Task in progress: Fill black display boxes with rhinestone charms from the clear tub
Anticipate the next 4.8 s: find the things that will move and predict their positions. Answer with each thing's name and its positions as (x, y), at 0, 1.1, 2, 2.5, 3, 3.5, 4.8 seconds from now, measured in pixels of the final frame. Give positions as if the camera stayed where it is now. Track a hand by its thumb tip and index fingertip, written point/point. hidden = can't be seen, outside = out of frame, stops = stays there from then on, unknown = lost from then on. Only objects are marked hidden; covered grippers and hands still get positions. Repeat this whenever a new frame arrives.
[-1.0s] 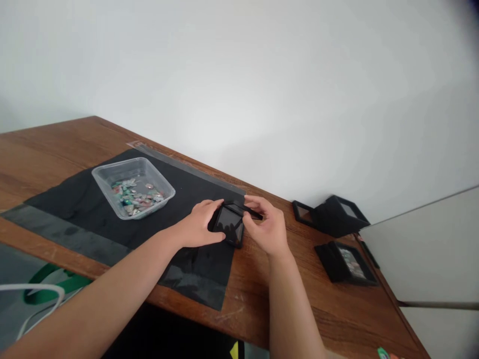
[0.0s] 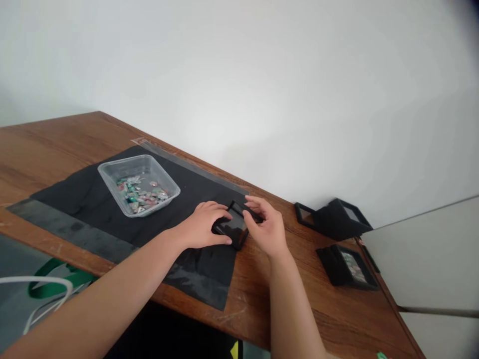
pink rhinestone charm: hidden hidden hidden hidden hidden (161, 194) (219, 193)
left hand: (231, 242)/(232, 220) (230, 228)/(232, 222) (212, 191)/(213, 183) (159, 199)/(160, 189) (156, 194)/(159, 195) (159, 197)/(158, 196) (215, 198)/(213, 200)
right hand: (246, 212)/(245, 197) (252, 199)/(249, 197) (244, 202)/(246, 213) (243, 203)/(243, 212) (242, 203)/(243, 212) (242, 203)/(243, 212) (241, 208)/(248, 196)

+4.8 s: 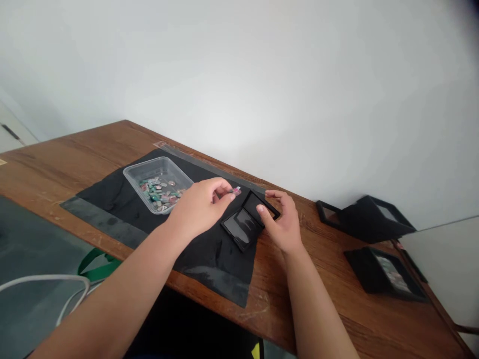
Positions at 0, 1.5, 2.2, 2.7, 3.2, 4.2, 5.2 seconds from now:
pink rhinestone charm: (237, 190) (256, 209) (257, 211) (253, 210) stops
left hand: (233, 195)/(230, 198) (238, 219)/(241, 220) (256, 220)/(255, 202) (253, 211)/(254, 209) (252, 211)/(252, 210) (256, 217)/(254, 212) (252, 208)/(250, 213)
right hand: (259, 206)/(265, 194) (259, 203)/(256, 211) (260, 208)/(255, 213) (256, 208)/(252, 214) stops

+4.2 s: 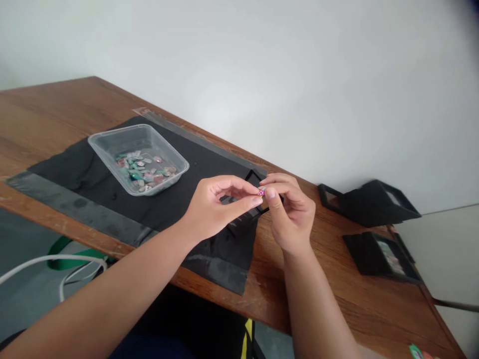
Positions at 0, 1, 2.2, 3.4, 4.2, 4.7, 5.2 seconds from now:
pink rhinestone charm: (261, 192) (259, 195) (258, 197) (263, 207) (260, 201) (258, 205) (259, 206)
left hand: (263, 202)/(260, 196) (260, 192)/(255, 197) (260, 192)/(261, 203) (264, 204)/(262, 214) (260, 192)/(263, 206) (260, 197)/(259, 207) (262, 201)/(258, 210)
right hand: (267, 188)/(260, 195) (265, 192)/(257, 195) (263, 193)/(256, 196) (272, 200)/(261, 205) (269, 197)/(258, 201) (264, 199)/(257, 199) (265, 200)/(257, 200)

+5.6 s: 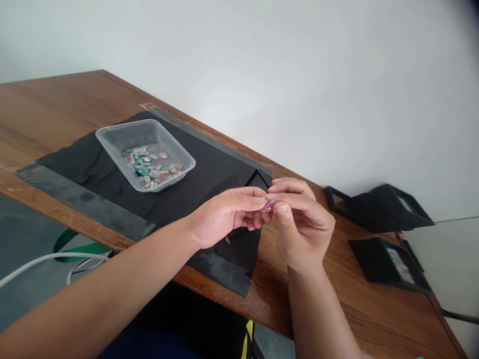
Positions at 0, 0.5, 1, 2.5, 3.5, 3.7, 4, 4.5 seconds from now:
pink rhinestone charm: (269, 207) (273, 197) (273, 195) (272, 192) (271, 198) (271, 199) (271, 200) (271, 203)
left hand: (271, 199)/(268, 210) (273, 210)/(269, 198) (277, 209)/(272, 198) (271, 200)/(266, 186) (271, 200)/(269, 193) (271, 200)/(269, 193) (271, 200)/(269, 190) (273, 204)/(271, 194)
right hand: (275, 202)/(268, 201) (279, 193)/(272, 198) (281, 192)/(273, 197) (277, 196)/(273, 199) (270, 204)/(273, 196) (283, 206)/(280, 197) (279, 203)/(276, 203) (271, 207)/(274, 205)

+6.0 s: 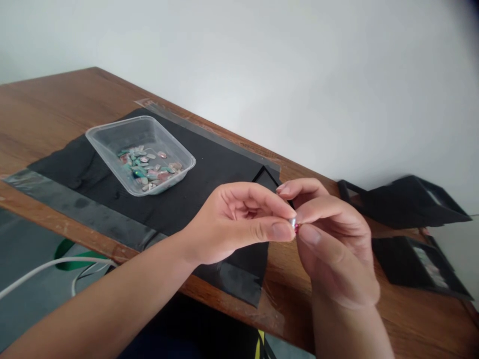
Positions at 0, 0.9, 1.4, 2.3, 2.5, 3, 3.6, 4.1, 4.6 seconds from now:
pink rhinestone charm: (296, 225) (291, 228) (291, 231) (246, 253) (239, 248) (232, 242) (236, 246) (234, 245) hidden
left hand: (299, 232)/(296, 218) (292, 227)/(295, 200) (290, 228)/(298, 195) (289, 215)/(283, 201) (286, 206)/(282, 198) (226, 249)/(232, 237) (232, 246)/(235, 250) (221, 245)/(232, 252) (233, 192)/(240, 195)
right hand: (298, 226)/(295, 224) (296, 222)/(287, 210) (290, 226)/(288, 212) (291, 212)/(284, 205) (299, 204)/(291, 200) (296, 198)/(294, 200) (287, 201)/(285, 201) (278, 206)/(277, 206) (300, 193)/(297, 198)

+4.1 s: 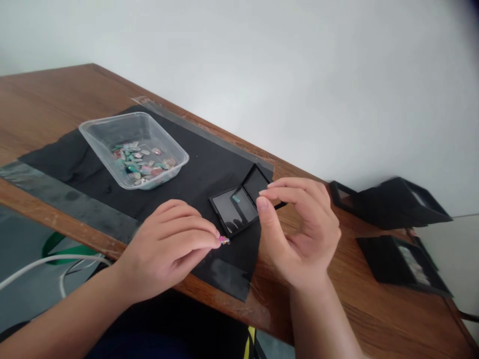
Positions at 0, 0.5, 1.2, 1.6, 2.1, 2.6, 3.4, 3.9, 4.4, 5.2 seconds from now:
teal charm: (237, 197) (237, 197) (237, 197) (237, 197) (235, 203) (238, 199) (245, 191) (246, 192) (247, 194) (244, 207)
left hand: (211, 239)/(220, 245) (225, 189)/(232, 192) (225, 209)/(232, 206) (230, 205)/(233, 204) (230, 205)/(232, 205) (236, 204)/(236, 207) (238, 189)/(240, 190) (242, 191)/(242, 191) (240, 194)/(249, 191) (229, 196)/(239, 200)
right hand: (265, 201)/(264, 201) (287, 189)/(284, 193) (265, 200)/(262, 198) (259, 205)/(254, 203) (270, 198)/(268, 198) (272, 195)/(271, 198) (252, 198)/(251, 194) (255, 196)/(252, 198) (254, 194)/(250, 197) (263, 193)/(261, 196)

